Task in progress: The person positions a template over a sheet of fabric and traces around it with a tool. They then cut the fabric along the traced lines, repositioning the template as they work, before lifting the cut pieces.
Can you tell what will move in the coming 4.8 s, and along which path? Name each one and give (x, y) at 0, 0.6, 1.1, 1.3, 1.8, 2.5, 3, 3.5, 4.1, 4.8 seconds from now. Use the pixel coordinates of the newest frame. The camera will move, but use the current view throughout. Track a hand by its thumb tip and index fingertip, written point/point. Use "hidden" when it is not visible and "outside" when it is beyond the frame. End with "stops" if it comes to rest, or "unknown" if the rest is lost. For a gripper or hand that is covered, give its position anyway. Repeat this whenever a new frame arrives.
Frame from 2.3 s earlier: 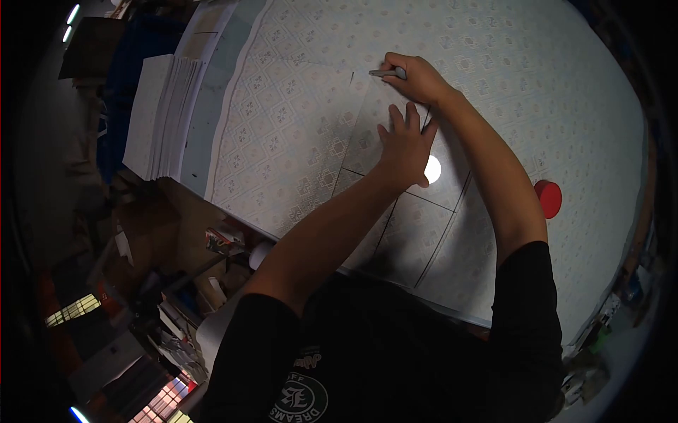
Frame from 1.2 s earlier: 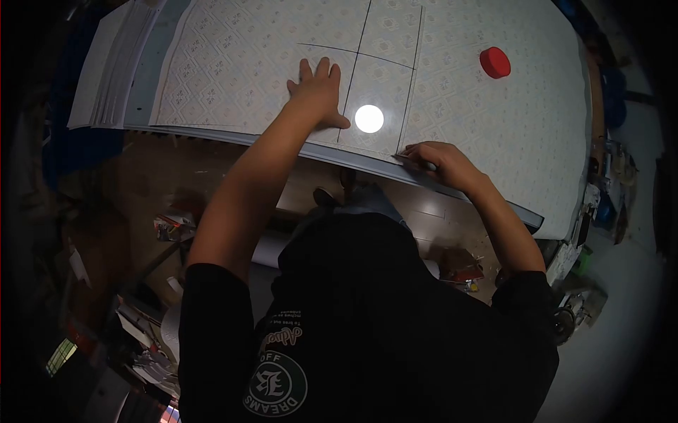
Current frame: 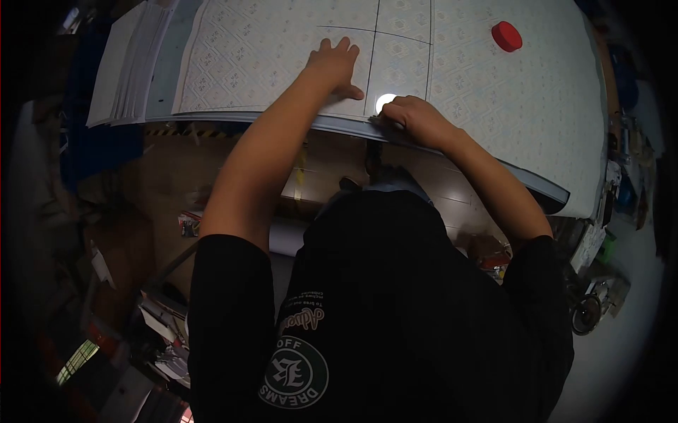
grey utility knife: (383, 122) (314, 113) (315, 119) (313, 120) (297, 125) (305, 83) (320, 16) outside (349, 34) (463, 96)
clear template with black lines: (375, 33) (375, 33) (375, 33) (375, 33) (375, 33) (375, 33) (375, 33) (375, 33) (375, 33) (485, 122)
left hand: (349, 96)/(350, 48) (323, 85)/(354, 48) (322, 84)/(356, 50) (327, 80)/(358, 50) (330, 82)/(364, 51) (338, 29)/(353, 19) (334, 10)/(346, 1) (329, 3)/outside outside (388, 77)/(384, 42)
right hand: (394, 123)/(393, 120) (312, 116)/(310, 109) (319, 123)/(314, 115) (315, 124)/(311, 115) (298, 129)/(301, 119) (300, 84)/(306, 78) (316, 18)/(323, 14) outside (344, 32)/(349, 26) (449, 106)/(462, 90)

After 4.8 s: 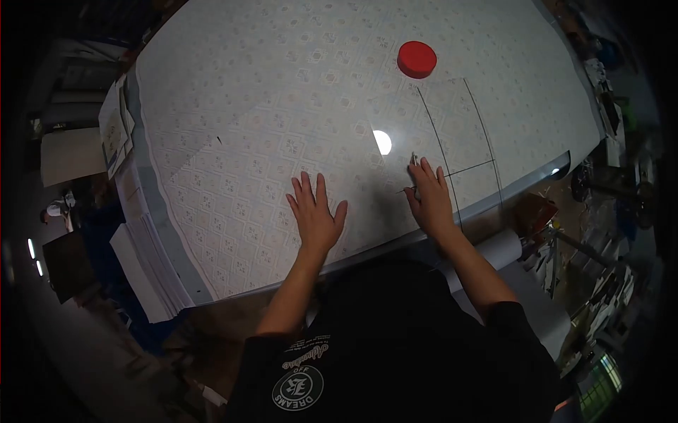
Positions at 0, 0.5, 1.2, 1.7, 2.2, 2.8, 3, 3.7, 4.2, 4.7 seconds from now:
grey utility knife: (414, 171) (376, 68) (377, 102) (413, 118) (492, 151) (500, 162) stops
clear template with black lines: (449, 174) (415, 76) (415, 98) (417, 107) (419, 110) (425, 115) stops
red round weight: (416, 59) outside outside outside hidden hidden hidden hidden hidden hidden
left hand: (343, 203)/(317, 175) (343, 206)/(320, 177) (342, 203)/(320, 178) (335, 198)/(316, 180) (433, 209)/(412, 183) (432, 218)/(417, 194) stops
right hand: (408, 190)/(410, 167) (374, 89)/(370, 66) (374, 115)/(372, 91) (405, 142)/(400, 120) (480, 174)/(484, 158) (482, 189)/(488, 153) (484, 191)/(490, 156) (484, 189)/(491, 169) stops

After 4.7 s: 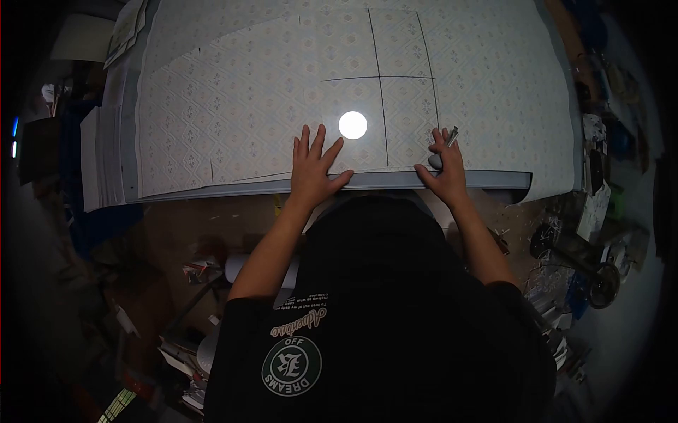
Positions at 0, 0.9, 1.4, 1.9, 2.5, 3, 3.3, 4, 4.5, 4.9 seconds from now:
grey utility knife: (445, 147) (442, 146) (443, 146) (443, 145) (478, 175) (459, 174) (456, 177) (454, 176) (448, 110) (440, 59)
right hand: (418, 166)/(431, 151) (418, 167)/(429, 150) (418, 167)/(430, 149) (419, 166)/(431, 148) (470, 164)/(474, 156) (454, 174)/(463, 172) (450, 178)/(458, 174) (448, 176)/(454, 174) (444, 112)/(450, 109) (435, 60)/(441, 56)

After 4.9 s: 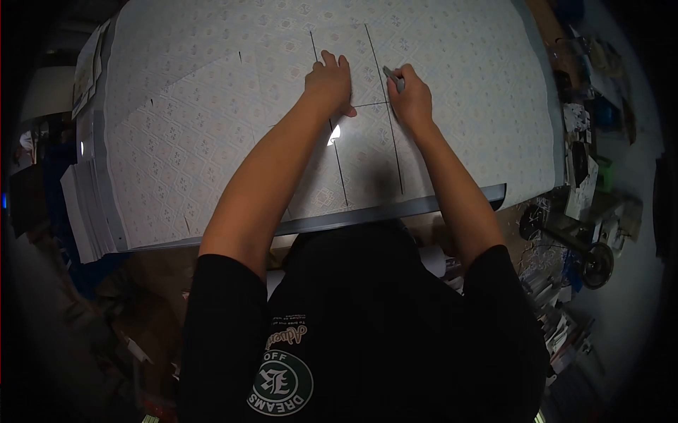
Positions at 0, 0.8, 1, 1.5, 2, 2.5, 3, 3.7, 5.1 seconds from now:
grey utility knife: (394, 78) (387, 21) (384, 16) (277, 28) (301, 22) (423, 188) (421, 195) (421, 197) (296, 225)
left hand: (348, 114)/(339, 59) (347, 115)/(339, 58) (348, 116)/(340, 59) (346, 115)/(339, 60) (349, 117)/(335, 74) (353, 168)/(346, 140) (346, 190)/(317, 144) (345, 187)/(319, 142) (291, 192)/(305, 154)
right hand: (389, 80)/(396, 75) (384, 24)/(386, 19) (382, 22)/(383, 17) (278, 34)/(276, 27) (297, 29)/(300, 22) (422, 190)/(418, 181) (423, 198)/(417, 195) (427, 197)/(425, 194) (304, 223)/(301, 223)

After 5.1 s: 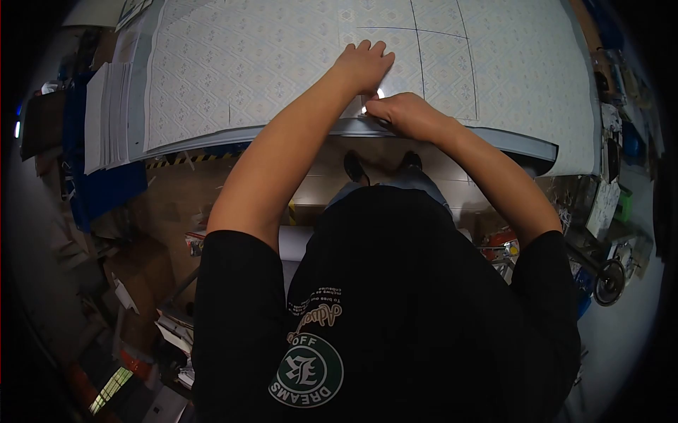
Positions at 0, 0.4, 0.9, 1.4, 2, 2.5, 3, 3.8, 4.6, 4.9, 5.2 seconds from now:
grey utility knife: (373, 117) (379, 123) (371, 133) (365, 129) (360, 78) (357, 19) outside (435, 41) (541, 88) (557, 121) (554, 120)
clear template with black lines: (416, 30) (416, 30) (416, 30) (416, 30) (416, 30) (416, 30) (416, 30) (458, 42) (524, 63) (520, 64) (520, 58)
left hand: (366, 94)/(389, 58) (369, 95)/(386, 60) (378, 80)/(402, 51) (379, 81)/(405, 50) (379, 36)/(386, 26) (370, 12)/(373, 4) (360, 1)/outside (347, 22)/(348, 6) (457, 100)/(449, 63) (492, 118)/(495, 83) (497, 125)/(491, 81)
right hand: (382, 118)/(379, 115) (382, 128)/(376, 115) (368, 135)/(370, 125) (362, 132)/(368, 127) (356, 75)/(364, 74) (353, 19)/(361, 17) outside (425, 47)/(432, 32) (529, 89)/(535, 80) (543, 122)/(551, 117) (541, 129)/(549, 122)

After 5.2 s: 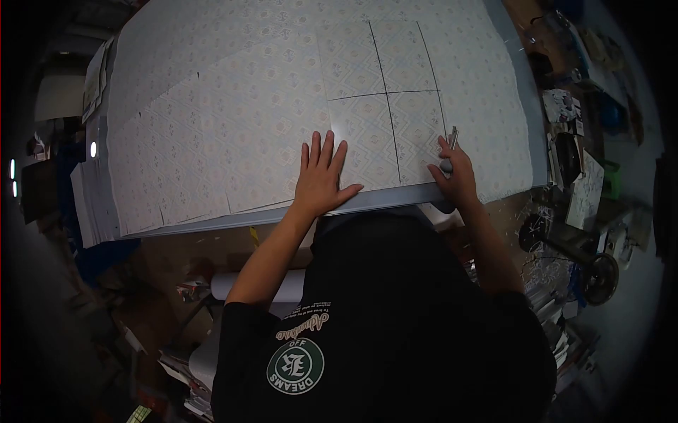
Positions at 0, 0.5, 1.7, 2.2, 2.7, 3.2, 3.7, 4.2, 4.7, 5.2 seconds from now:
grey utility knife: (450, 151) (451, 150) (452, 148) (451, 148) (450, 148) (450, 147) (453, 148) (453, 149) (473, 161) (476, 189)
left hand: (360, 187)/(343, 142) (370, 188)/(345, 143) (371, 188)/(351, 147) (370, 188)/(350, 148) (369, 189)/(349, 149) (369, 189)/(349, 150) (368, 189)/(349, 149) (368, 189)/(350, 150) (368, 190)/(349, 150) (398, 144)/(388, 122)
right hand: (432, 168)/(442, 156) (430, 174)/(441, 155) (432, 174)/(442, 151) (431, 175)/(442, 152) (430, 176)/(441, 152) (431, 176)/(441, 152) (431, 175)/(442, 152) (431, 176)/(443, 153) (454, 162)/(464, 148) (473, 190)/(478, 186)

